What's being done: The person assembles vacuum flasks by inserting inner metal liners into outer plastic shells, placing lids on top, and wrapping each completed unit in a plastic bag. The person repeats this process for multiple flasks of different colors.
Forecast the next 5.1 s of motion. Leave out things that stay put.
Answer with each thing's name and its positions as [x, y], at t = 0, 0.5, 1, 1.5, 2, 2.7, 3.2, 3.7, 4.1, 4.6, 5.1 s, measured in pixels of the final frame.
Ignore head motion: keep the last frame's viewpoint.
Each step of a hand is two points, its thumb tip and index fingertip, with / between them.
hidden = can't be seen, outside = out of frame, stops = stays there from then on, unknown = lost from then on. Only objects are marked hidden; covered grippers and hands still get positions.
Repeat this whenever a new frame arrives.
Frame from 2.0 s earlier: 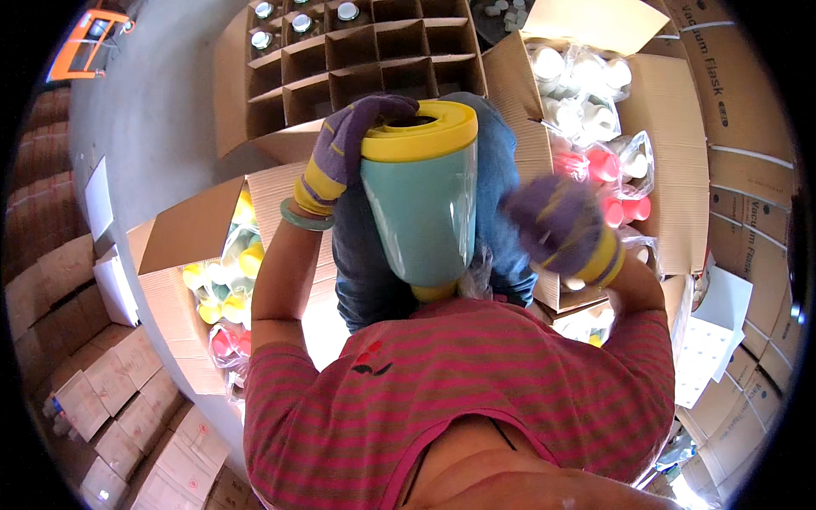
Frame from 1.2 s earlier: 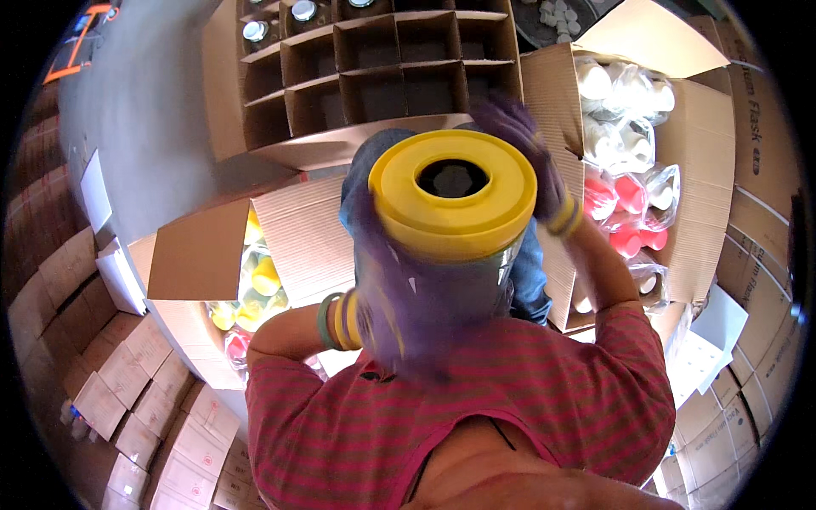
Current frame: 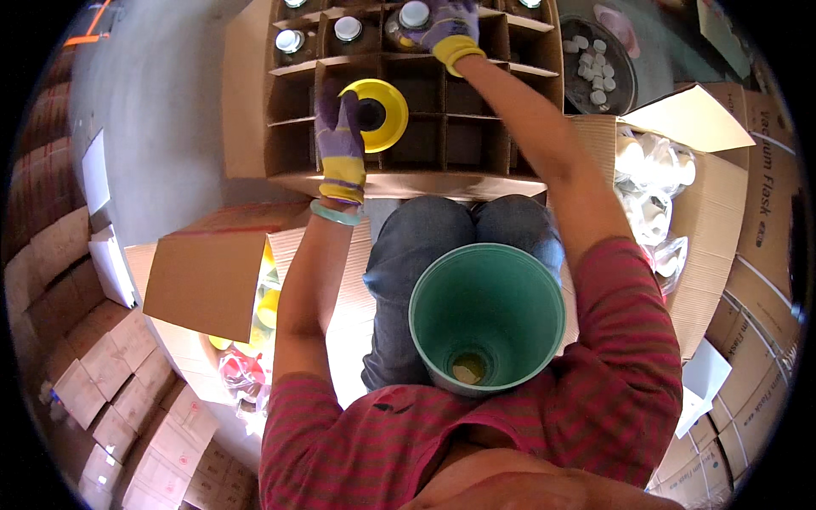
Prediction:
teal plastic flask shell: [486, 319] [486, 319] [502, 375] stops
yellow lid with black center: [372, 115] [371, 134] [371, 134] [349, 120] [387, 98] [421, 154] [492, 335] [544, 384] [583, 352] [637, 407] [612, 343]
shiny silver flask liner: [409, 25] [574, 314] [539, 386] [515, 362] [528, 358] [506, 353] [538, 402] stops
left hand: [374, 105]/[343, 83] [501, 313]/[518, 197] [494, 375]/[504, 276] [354, 125]/[341, 98] [388, 112]/[372, 76] [409, 214]/[411, 157] [403, 238]/[433, 209] [482, 449]/[512, 420] [557, 428]/[597, 445] [589, 400]/[650, 421] [577, 370]/[637, 373]
right hand: [403, 19]/outside [600, 358]/[665, 157] [552, 388]/[542, 343] [520, 377]/[524, 328] [541, 392]/[546, 343] [519, 370]/[518, 321] outside [688, 428]/[680, 317] [673, 365]/[589, 323] unknown

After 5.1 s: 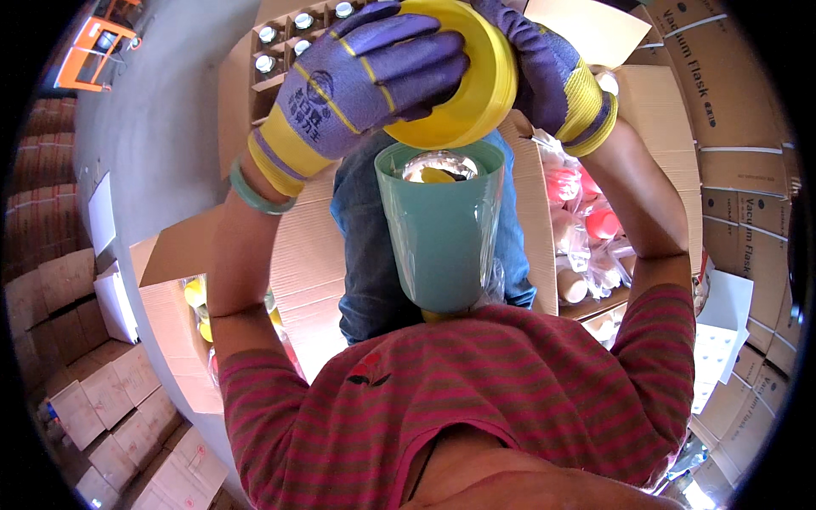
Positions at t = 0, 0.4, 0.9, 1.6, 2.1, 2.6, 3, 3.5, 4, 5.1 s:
yellow lid with black center: [453, 74] [463, 67] [438, 137] [448, 158] [434, 154] [434, 149] [419, 151] [423, 158] [440, 151] [437, 164]
left hand: [425, 89]/[456, 52] [432, 92]/[445, 32] [355, 105]/[382, 89] [391, 132]/[420, 117] [371, 123]/[404, 102] [375, 118]/[392, 80] [384, 112]/[418, 80] [386, 125]/[405, 94] [381, 126]/[396, 91] [405, 120]/[440, 98]
right hand: outside/[451, 3] [503, 4]/[455, 9] [492, 172]/[440, 118] [495, 135]/[449, 127] [501, 117]/[469, 111] [501, 113]/[453, 110] [477, 155]/[444, 135] [502, 139]/[449, 131] [497, 102]/[452, 104] [467, 150]/[436, 131]

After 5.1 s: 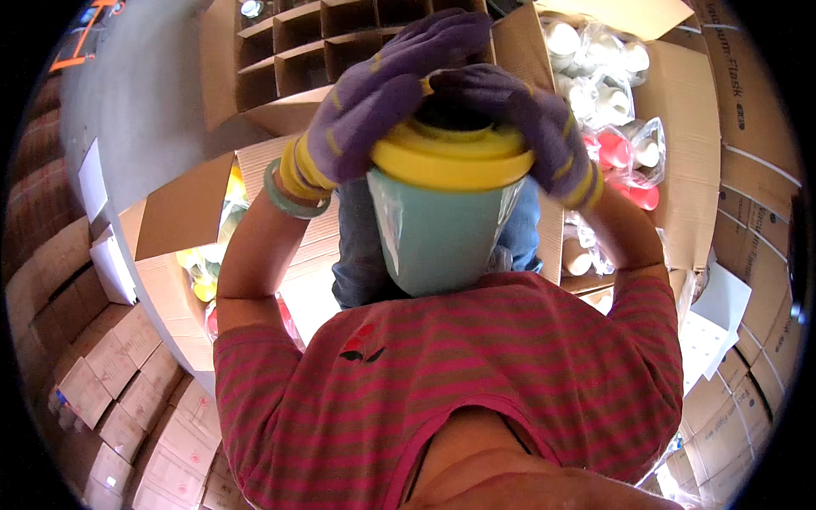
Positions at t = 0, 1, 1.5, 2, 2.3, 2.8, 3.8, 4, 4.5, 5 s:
teal plastic flask shell: [442, 232] [475, 255] [493, 277] [462, 291] [466, 280] [472, 282] [452, 233] [463, 239] [462, 218] [456, 219]
yellow lid with black center: [451, 138] [509, 164] [547, 224] [503, 241] [500, 198] [509, 216] [465, 134] [488, 144] [494, 121] [482, 119]
pronged metal wrench tool: hidden [600, 79] [573, 156] [523, 113] [561, 127] [572, 116] [592, 96] [578, 108] [586, 80] [567, 189]
left hand: [413, 80]/[462, 54] [491, 269]/[493, 172] [523, 313]/[532, 266] [453, 296]/[430, 248] [444, 286]/[426, 219] [462, 287]/[480, 225] [398, 93]/[423, 80] [449, 155]/[464, 143] [461, 120]/[467, 110] [431, 125]/[446, 105]
right hand: [491, 124]/[452, 93] [610, 50]/[587, 57] [547, 149]/[564, 152] [513, 153]/[504, 133] [541, 66]/[519, 57] [535, 64]/[519, 51] [628, 67]/[589, 87] [623, 102]/[570, 96] [613, 71]/[587, 77] [603, 164]/[565, 145]

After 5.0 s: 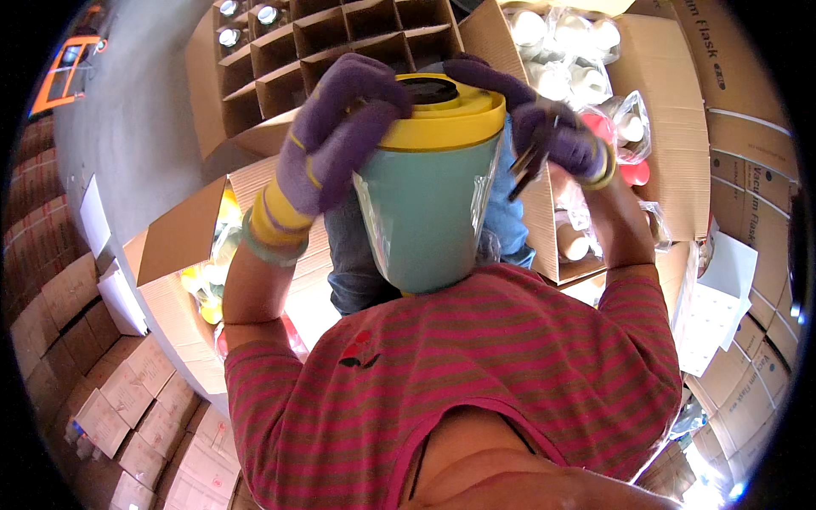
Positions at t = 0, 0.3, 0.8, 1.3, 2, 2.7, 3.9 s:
teal plastic flask shell: [427, 210] [423, 217] [413, 217] [422, 235] [426, 241] [423, 253] [423, 266]
yellow lid with black center: [431, 110] [422, 116] [404, 120] [420, 142] [439, 150] [430, 157] [422, 171]
pronged metal wrench tool: [529, 163] [565, 162] [502, 199] [510, 248] [573, 207] [558, 210] [525, 250]
left hand: [383, 123]/[396, 103] [335, 83]/[366, 56] [343, 93]/[408, 76] [355, 119]/[382, 131] [386, 89]/[386, 134] [364, 151]/[377, 158] [382, 251]/[408, 218]
right hand: [559, 132]/[522, 123] [562, 139]/[544, 160] [512, 201]/[498, 181] [517, 231]/[511, 198] [585, 186]/[579, 188] [572, 210]/[568, 194] [545, 238]/[534, 230]

